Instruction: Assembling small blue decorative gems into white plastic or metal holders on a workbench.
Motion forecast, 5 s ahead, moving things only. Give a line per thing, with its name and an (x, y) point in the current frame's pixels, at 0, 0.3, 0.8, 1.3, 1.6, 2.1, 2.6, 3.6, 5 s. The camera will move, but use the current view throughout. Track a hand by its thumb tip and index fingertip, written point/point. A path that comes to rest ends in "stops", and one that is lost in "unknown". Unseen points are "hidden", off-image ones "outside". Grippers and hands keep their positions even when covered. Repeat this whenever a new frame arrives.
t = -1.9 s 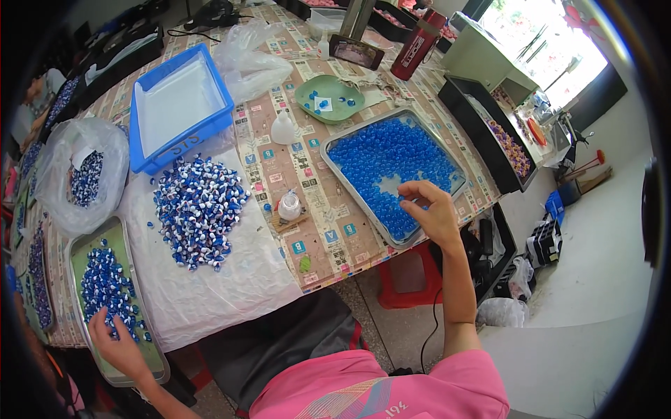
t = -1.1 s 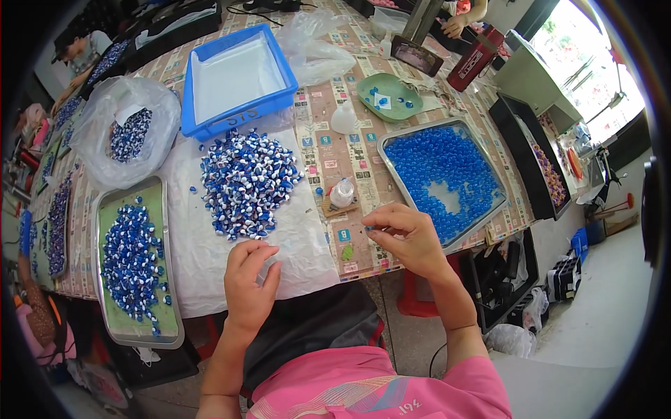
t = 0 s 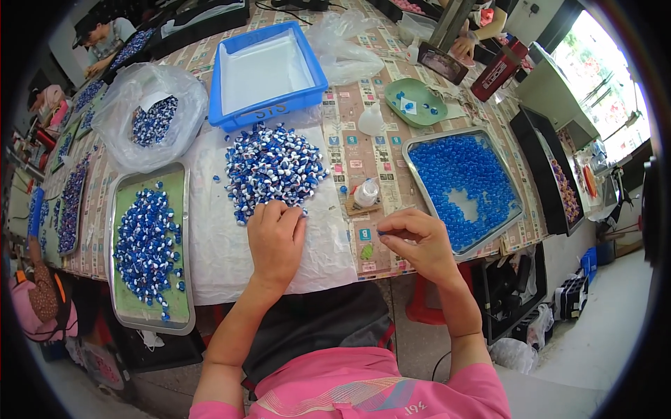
small blue gem: (381, 234) (384, 230) (385, 225) (365, 197) (352, 193) (328, 253) (328, 263) (330, 271) hidden
small white and blue holder: hidden hidden hidden (312, 255) (311, 258) (321, 254) (324, 262) (327, 270) hidden
left hand: (302, 222)/(301, 212) (310, 221)/(311, 212) (318, 239)/(320, 229) (306, 258)/(312, 244) (302, 262)/(309, 248) (309, 258)/(318, 244) (313, 263)/(322, 254) (320, 269)/(327, 264) (148, 281)/(142, 274)
right hand: (386, 241)/(383, 227) (387, 238)/(386, 225) (388, 234)/(387, 222) (371, 203)/(367, 193) (359, 198)/(355, 187) (338, 258)/(334, 247) (340, 269)/(334, 260) (340, 277)/(336, 273) (438, 398)/(427, 403)

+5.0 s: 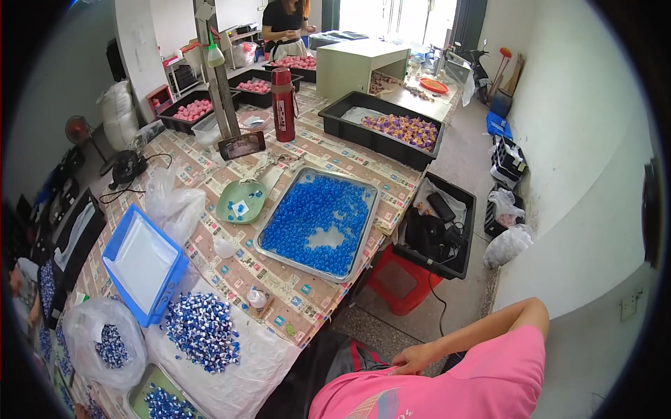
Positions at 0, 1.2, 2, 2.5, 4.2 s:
right hand: (388, 374)/(396, 378) (373, 374)/(382, 380) (363, 373)/(380, 380) (355, 371)/(360, 373) (368, 364)/(367, 369)

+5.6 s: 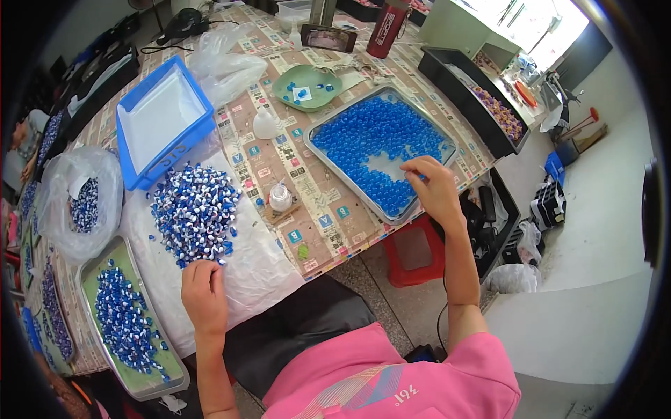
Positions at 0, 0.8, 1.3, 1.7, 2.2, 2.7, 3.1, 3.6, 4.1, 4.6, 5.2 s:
small blue gem: hidden hidden (288, 224) (265, 228) (253, 217) (228, 202) (219, 213) (226, 277) (239, 283) (222, 295) hidden
small white and blue holder: hidden hidden hidden (236, 279) (229, 272) (223, 278) (220, 279) (232, 278) (237, 286) (218, 296) hidden
left hand: (216, 273)/(214, 269) (251, 292)/(250, 289) (246, 285)/(247, 277) (228, 280)/(233, 270) (220, 276)/(225, 264) (215, 285)/(219, 272) (212, 286)/(216, 271) (223, 282)/(230, 269) (231, 288)/(237, 277) (208, 300)/(209, 293) (118, 345)/(112, 340)
right hand: (410, 175)/(406, 168) (373, 153)/(367, 146) (293, 230)/(290, 217) (271, 237)/(265, 224) (259, 222)/(253, 214) (234, 204)/(228, 196) (230, 217)/(223, 212) (238, 279)/(231, 274) (249, 285)/(245, 280) (283, 258)/(272, 247) (388, 156)/(386, 147)

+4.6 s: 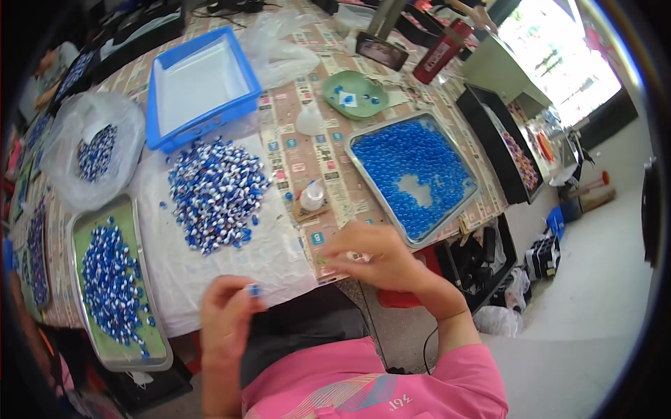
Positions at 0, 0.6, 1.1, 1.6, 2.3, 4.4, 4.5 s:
small blue gem: hidden hidden hidden (322, 233) (305, 200) (184, 280) hidden
small white and blue holder: hidden hidden hidden hidden (252, 283) (184, 283) hidden
left hand: (238, 292)/(240, 285) (106, 315)/(100, 307) (224, 276)/(223, 267) (234, 248)/(231, 243) (246, 287)/(251, 280) (190, 287)/(188, 278) (129, 294)/(126, 280)
right hand: (338, 265)/(331, 251) (433, 186)/(433, 178) (388, 216)/(386, 207) (330, 237)/(325, 226) (309, 207)/(307, 195) (377, 217)/(370, 203) (415, 180)/(411, 170)

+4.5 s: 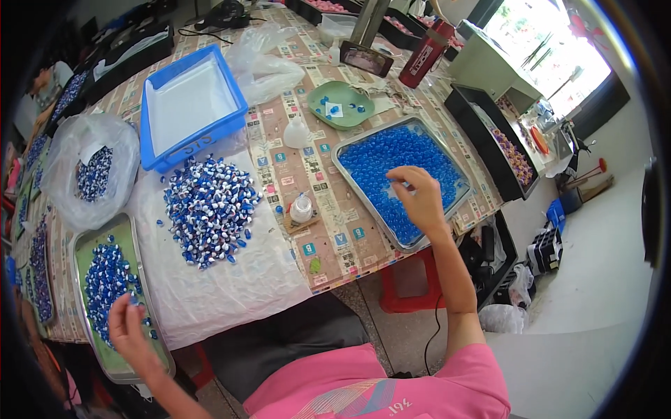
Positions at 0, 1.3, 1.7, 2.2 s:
small blue gem: hidden (321, 234) (308, 243) (311, 242)
left hand: (131, 308)/(127, 296) (218, 263)/(215, 251) (225, 257)/(221, 246) (261, 278)/(259, 269)
right hand: (393, 187)/(388, 177) (321, 242)/(318, 229) (313, 253)/(307, 238) (315, 251)/(309, 238)

